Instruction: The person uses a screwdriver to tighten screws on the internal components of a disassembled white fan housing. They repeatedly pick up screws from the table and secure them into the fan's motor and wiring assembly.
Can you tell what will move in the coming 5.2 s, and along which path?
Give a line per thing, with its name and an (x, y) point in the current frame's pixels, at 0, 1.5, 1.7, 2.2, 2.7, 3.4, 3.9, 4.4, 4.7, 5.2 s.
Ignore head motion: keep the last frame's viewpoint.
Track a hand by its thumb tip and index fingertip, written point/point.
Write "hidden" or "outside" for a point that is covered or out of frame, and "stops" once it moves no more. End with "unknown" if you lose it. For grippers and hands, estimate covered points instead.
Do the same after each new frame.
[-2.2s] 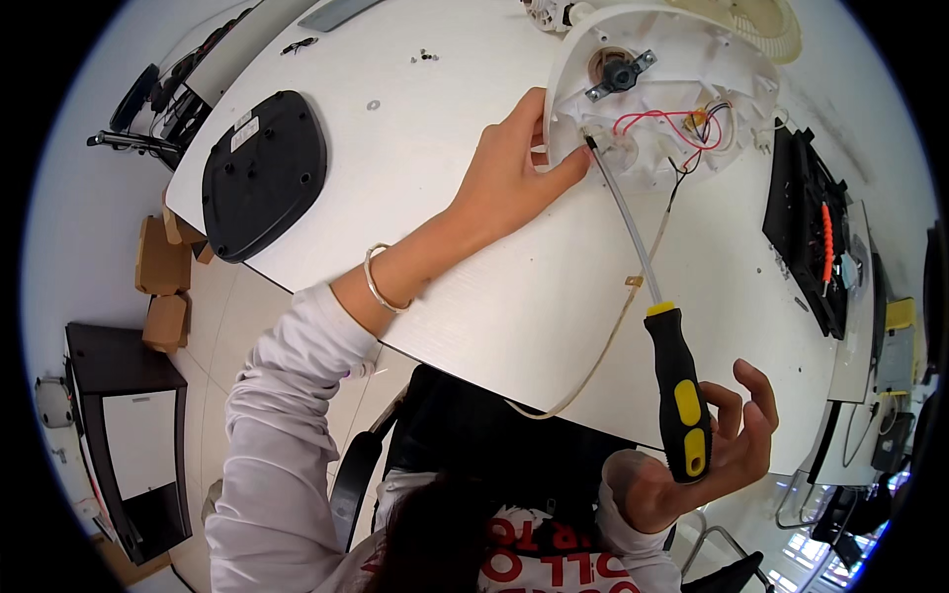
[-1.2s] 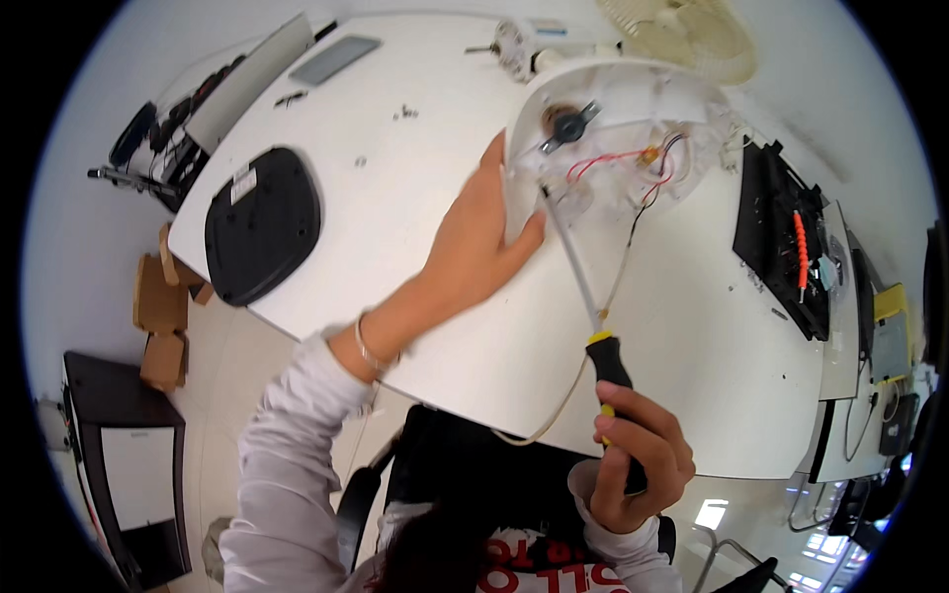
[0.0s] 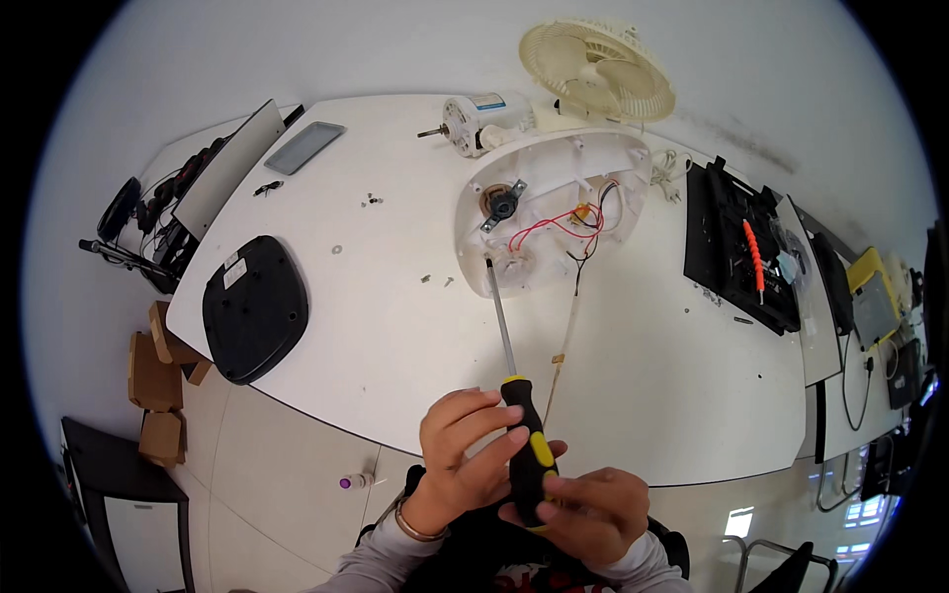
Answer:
black and yellow screwdriver: (517, 394) (538, 387) (532, 384) (521, 390) (515, 389) stops
left hand: (555, 443)/(524, 432) (574, 458)/(543, 444) (544, 445)/(550, 438) (546, 453)/(521, 443) (531, 438)/(526, 441) (545, 440)/(517, 438) stops
right hand: (534, 508)/(529, 503) (550, 480)/(593, 480) (553, 486)/(587, 487) (537, 487)/(561, 484) (533, 479)/(555, 482) (543, 498)/(554, 474) (559, 481)/(570, 469) (562, 482)/(568, 465) (570, 460)/(591, 450) (559, 483)/(565, 462)

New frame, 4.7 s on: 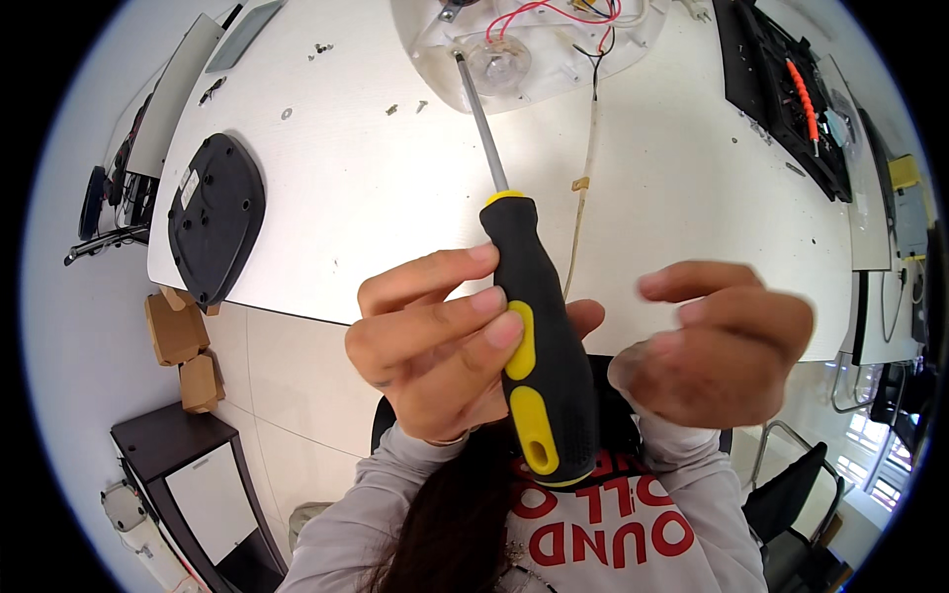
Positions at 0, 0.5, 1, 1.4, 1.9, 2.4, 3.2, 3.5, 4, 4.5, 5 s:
black and yellow screwdriver: (513, 233) (511, 232) (508, 232) (508, 236) (499, 226) (496, 234) (513, 244) (526, 264) (551, 239) (546, 230) (546, 230)
left hand: (576, 311)/(514, 319) (579, 313)/(511, 320) (565, 313)/(522, 326) (565, 308)/(525, 326) (551, 290)/(494, 290) (558, 298)/(500, 300) (571, 314)/(528, 317) (583, 336)/(548, 352) (583, 334)/(582, 349) (580, 327)/(573, 346) (580, 325)/(571, 343)
right hand: (610, 350)/(645, 341) (593, 384)/(602, 358) (585, 377)/(606, 372) (588, 359)/(612, 365) (617, 317)/(653, 310) (648, 318)/(681, 292) (790, 255)/(781, 244) (794, 254)/(789, 234) (556, 392)/(607, 331) (535, 378)/(554, 353) (531, 384)/(553, 356)

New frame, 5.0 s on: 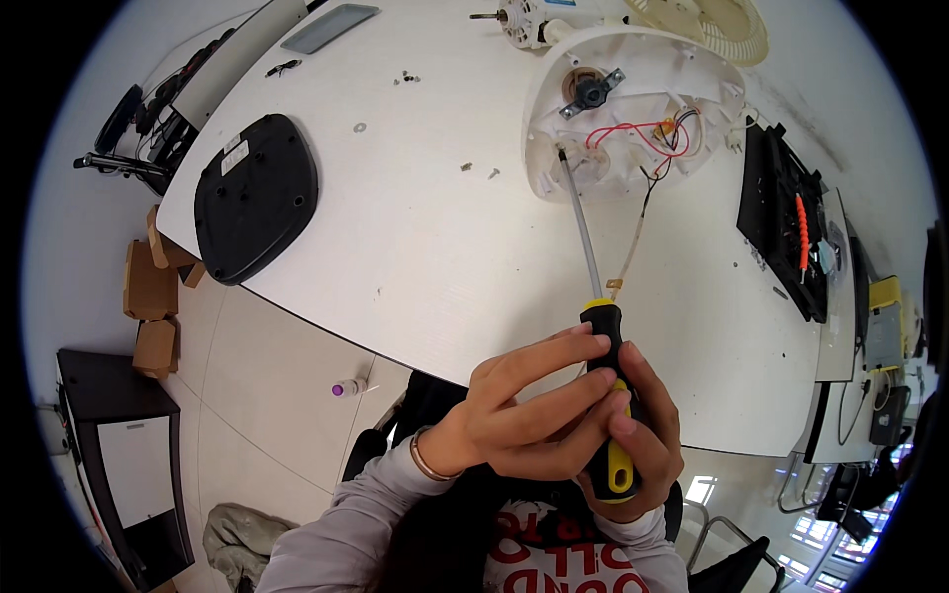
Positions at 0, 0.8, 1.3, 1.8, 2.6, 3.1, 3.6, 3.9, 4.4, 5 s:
white fan base housing with wiring: (633, 114) (633, 114) (633, 114) (633, 114) (633, 114) (633, 114) (633, 114) (633, 114) (614, 108) (605, 99)
left hand: (610, 394)/(606, 406) (614, 394)/(610, 406) (612, 394)/(610, 409) (613, 392)/(612, 407) (626, 391)/(622, 385) (609, 390)/(627, 380) (609, 395)/(628, 384) (542, 231)/(440, 95) (547, 168)/(514, 116) (556, 161)/(532, 114)
right hand: (555, 436)/(597, 413) (555, 438)/(601, 411) (557, 436)/(601, 414) (556, 438)/(605, 413) (579, 413)/(656, 410) (596, 432)/(662, 432) (592, 430)/(608, 435) (598, 424)/(644, 418) (595, 398)/(623, 349) (633, 388)/(580, 381)

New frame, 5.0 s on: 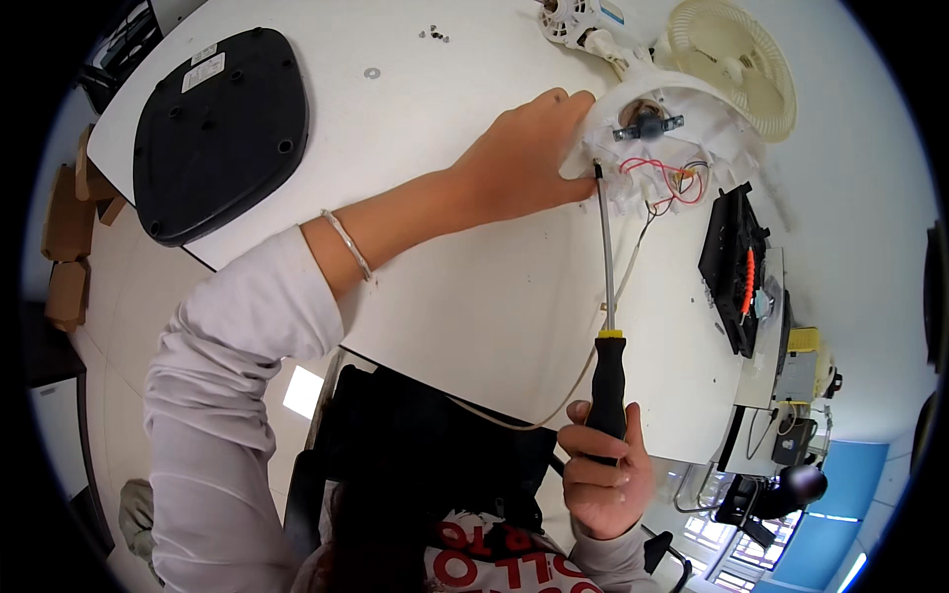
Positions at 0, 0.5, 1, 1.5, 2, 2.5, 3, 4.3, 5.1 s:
right hand: (626, 406)/(590, 399) (629, 394)/(600, 401) (635, 396)/(592, 400) (635, 389)/(601, 399) (631, 390)/(605, 402) (633, 388)/(586, 392) (623, 390)/(586, 386) (627, 389)/(587, 389) (640, 378)/(602, 387)

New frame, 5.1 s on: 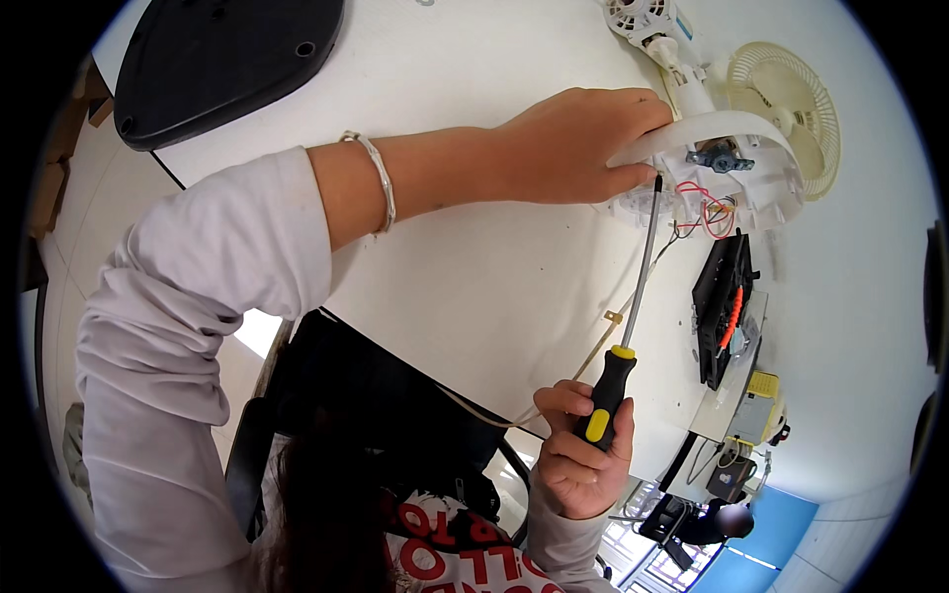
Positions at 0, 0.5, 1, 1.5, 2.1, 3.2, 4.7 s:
black and yellow screwdriver: (621, 356) (634, 360) (625, 361) (615, 356) (592, 352) (693, 371) (612, 346)
small silver screw: hidden hidden hidden hidden (574, 152) (582, 140) (673, 202)
left hand: (648, 177)/(655, 139) (649, 176)/(649, 139) (637, 171)/(642, 139) (626, 167)/(631, 141) (614, 128)/(630, 121) (549, 138)/(568, 128) (605, 213)/(629, 185)
right hand: (630, 397)/(591, 399) (647, 392)/(608, 404) (632, 387)/(600, 386) (627, 379)/(616, 384) (596, 380)/(592, 389) (669, 385)/(672, 356) (605, 370)/(645, 347)

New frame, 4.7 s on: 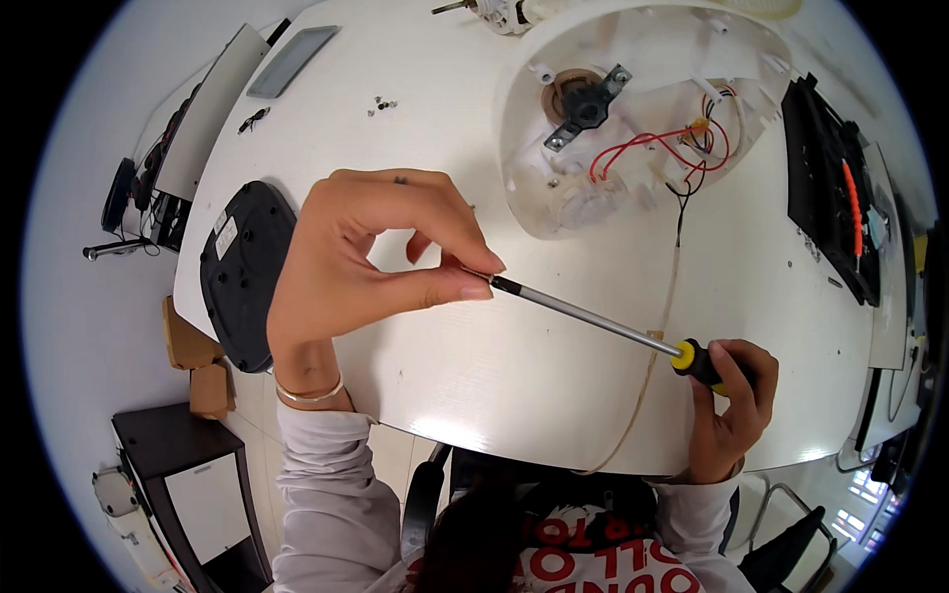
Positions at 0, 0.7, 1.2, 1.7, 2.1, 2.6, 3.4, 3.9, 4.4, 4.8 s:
black and yellow screwdriver: (682, 356) (739, 369) (695, 372) (685, 362) (688, 360) (681, 359) (687, 361) (697, 365) (700, 361) (710, 355)
small silver screw: (479, 274) (668, 162) (641, 225) (650, 229) (659, 226) (658, 227) (673, 236) (687, 245) stops
left hand: (481, 299)/(477, 263) (467, 156)/(416, 96) (578, 211)/(523, 127) (574, 206)/(540, 160) (574, 207)/(539, 162) (572, 208)/(535, 161) (571, 207)/(540, 162) stops
right hand: (694, 380)/(711, 346) (728, 417)/(763, 401) (697, 424)/(724, 406) (688, 416)/(716, 399) (688, 415)/(718, 395) (681, 426)/(721, 403) (684, 428)/(730, 400) (684, 439)/(745, 408) (698, 435)/(751, 407) (712, 423)/(757, 392)

